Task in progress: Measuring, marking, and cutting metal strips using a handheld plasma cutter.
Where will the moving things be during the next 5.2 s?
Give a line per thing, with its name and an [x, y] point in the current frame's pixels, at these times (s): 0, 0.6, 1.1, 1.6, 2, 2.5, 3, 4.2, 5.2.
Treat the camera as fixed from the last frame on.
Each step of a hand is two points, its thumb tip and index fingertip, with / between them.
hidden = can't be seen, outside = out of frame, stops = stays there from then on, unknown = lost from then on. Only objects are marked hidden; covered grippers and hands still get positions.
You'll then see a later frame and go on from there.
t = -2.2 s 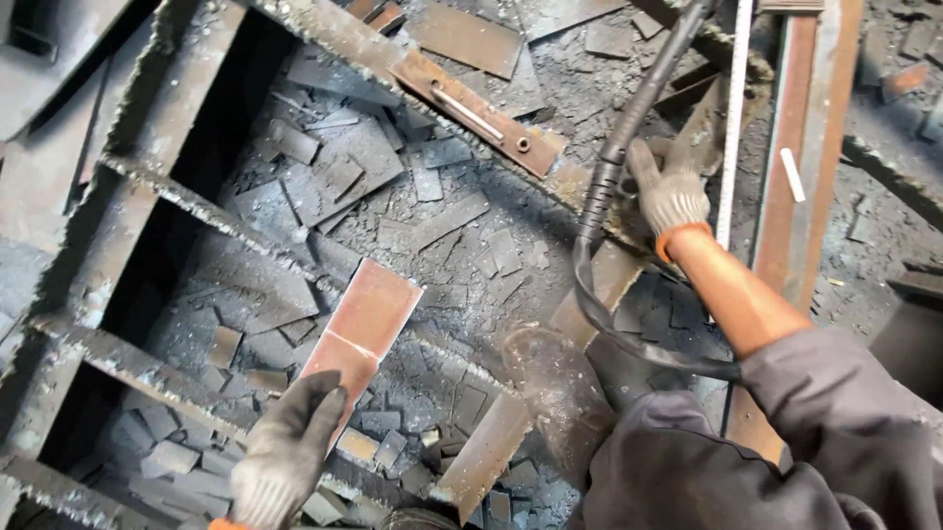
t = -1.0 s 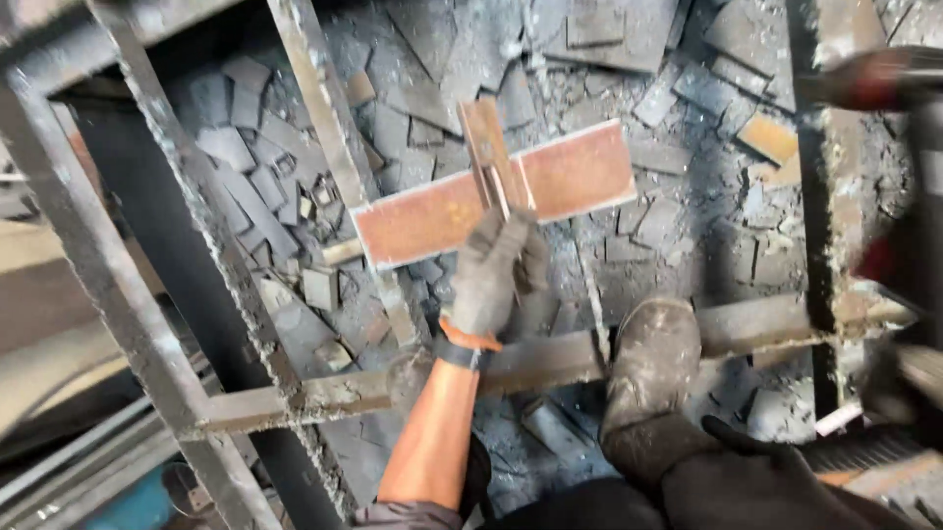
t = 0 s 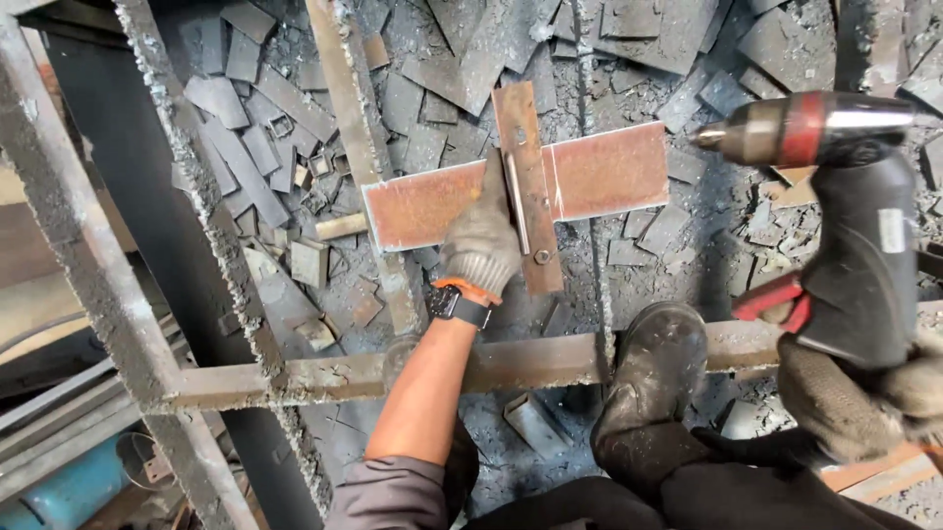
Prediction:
plasma cutter torch: hidden [765, 240] [713, 213] [689, 208] [666, 207] [657, 199] [650, 197] [593, 196] [588, 198]

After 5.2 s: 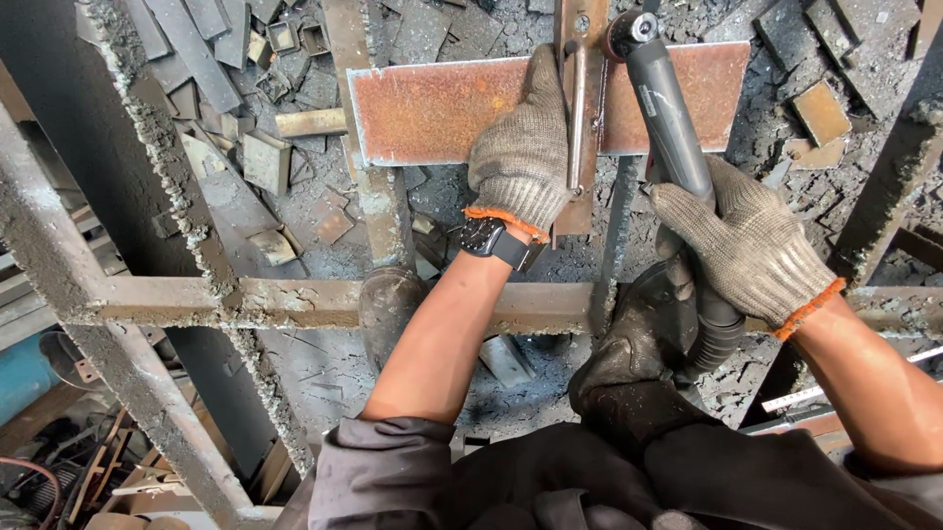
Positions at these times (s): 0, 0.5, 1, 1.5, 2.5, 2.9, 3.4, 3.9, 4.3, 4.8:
plasma cutter torch: [667, 125] [664, 124] [665, 127] [664, 130] [664, 136] [664, 136] [664, 140] [662, 142] stops
left hand: [576, 129]/[533, 40] [573, 120]/[530, 38] [567, 114]/[533, 39] [572, 111]/[531, 38] [573, 113]/[527, 36] [575, 115]/[532, 34] [567, 115]/[533, 36] stops
right hand: [652, 194]/[661, 196] [653, 199]/[664, 202] [656, 200]/[666, 206] [650, 200]/[661, 201] [647, 205]/[657, 202] [648, 206]/[661, 206] [650, 210]/[664, 209] [647, 212]/[661, 215] [648, 214]/[659, 215] [648, 217]/[663, 224]

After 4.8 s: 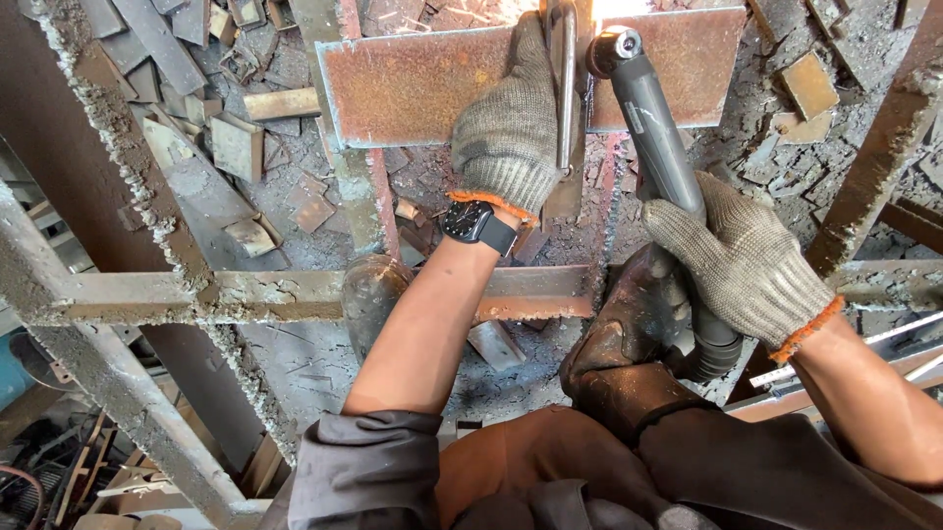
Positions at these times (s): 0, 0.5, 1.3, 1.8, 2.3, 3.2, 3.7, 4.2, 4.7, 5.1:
plasma cutter torch: [654, 135] [655, 137] [657, 140] [655, 144] [658, 144] [656, 152] [657, 156] stops
left hand: [554, 94]/[516, 16] [561, 92]/[515, 8] [568, 97]/[518, 7] [564, 90]/[518, 6] [567, 90]/[516, 5] [568, 89]/outside [552, 87]/outside [558, 89]/outside [568, 85]/[523, 2] [560, 89]/outside
right hand: [642, 209]/[656, 215] [644, 212]/[654, 211] [646, 215]/[662, 216] [646, 219]/[659, 214] [647, 220]/[662, 218] [646, 224]/[663, 228] [650, 231]/[666, 231] stops

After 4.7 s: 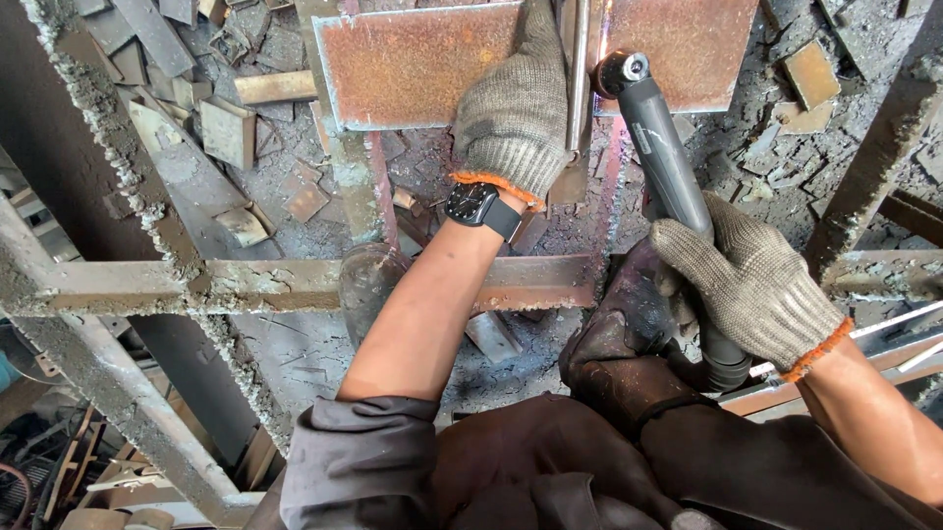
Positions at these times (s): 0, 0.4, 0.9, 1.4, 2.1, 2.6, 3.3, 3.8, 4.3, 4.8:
plasma cutter torch: [660, 153] [655, 157] [655, 165] [657, 166] [657, 166] [657, 172] [656, 173] [656, 173] [657, 177] [652, 182]
left hand: [567, 79]/outside [559, 83]/outside [551, 84]/outside [553, 80]/outside [555, 73]/outside [553, 70]/outside [557, 61]/[527, 11] [564, 62]/[531, 20] [568, 68]/[527, 16] [564, 71]/[527, 13]
right hand: [650, 230]/[664, 237] [651, 233]/[663, 234] [652, 241]/[666, 229] [653, 241]/[661, 238] [657, 240]/[652, 235] [655, 243]/[658, 254] [656, 244]/[656, 244] [662, 249]/[651, 239] [658, 247]/[656, 249] [660, 258]/[653, 260]

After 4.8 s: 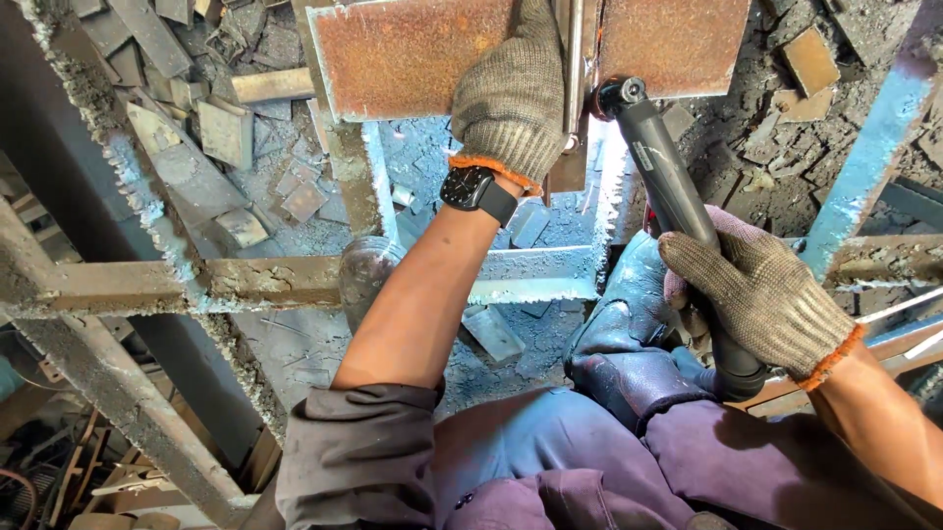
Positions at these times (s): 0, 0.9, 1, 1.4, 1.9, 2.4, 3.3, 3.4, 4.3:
plasma cutter torch: [659, 172] [855, 170] [839, 168] outside outside outside outside outside outside
metal straightedge guide with handle: [575, 62] [566, 44] [569, 44] [675, 71] outside outside outside outside [922, 140]
rusty flat metal strip: [526, 50] [526, 50] [526, 50] [526, 50] [526, 50] [526, 50] [526, 50] [526, 50] outside
left hand: [570, 60]/[533, 1] [562, 71]/[527, 33] [566, 64]/outside [594, 82]/[658, 25] outside outside [931, 152]/outside [909, 158]/outside [472, 18]/outside
right hand: [667, 249]/[659, 251] [808, 261]/[805, 262] [803, 262]/[796, 264] [900, 241]/[875, 237] outside outside outside outside [867, 272]/[848, 290]

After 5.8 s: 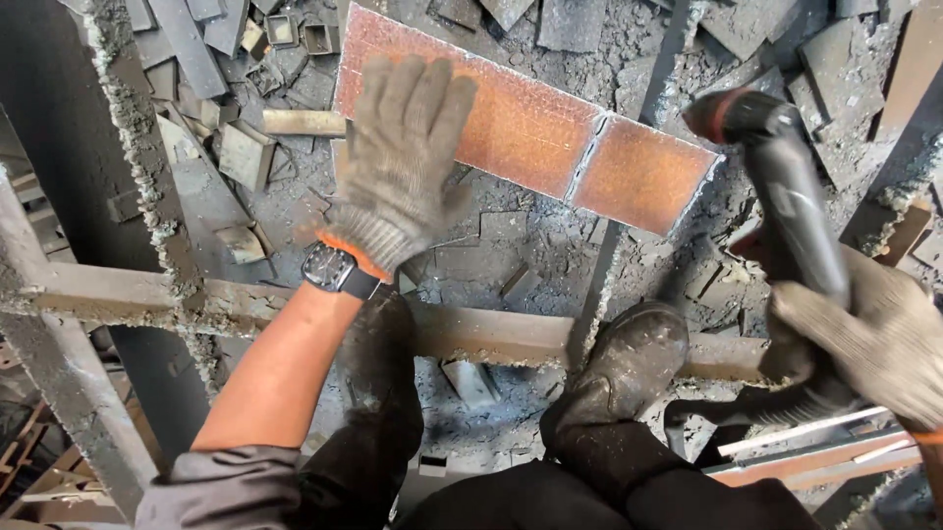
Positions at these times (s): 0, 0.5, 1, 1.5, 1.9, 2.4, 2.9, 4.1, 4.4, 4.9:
plasma cutter torch: [796, 213] [695, 186] [693, 180] [695, 176] [697, 179] [703, 175] [703, 177] [688, 189] [691, 202] [933, 237]
rusty flat metal strip: [516, 130] [508, 129] [508, 125] [509, 121] [513, 121] [505, 117] [505, 115] [510, 110] [454, 119] [465, 192]
left hand: [466, 197]/[469, 71] [451, 121]/[502, 30] unknown
right hand: [772, 295]/[794, 290] [688, 260]/[710, 273] [685, 254]/[714, 259] [690, 251]/[703, 253] [694, 256]/[715, 253] [700, 252]/[705, 251] [696, 254]/[722, 266] [693, 269]/[693, 249] [700, 287]/[724, 284] [894, 342]/[858, 369]

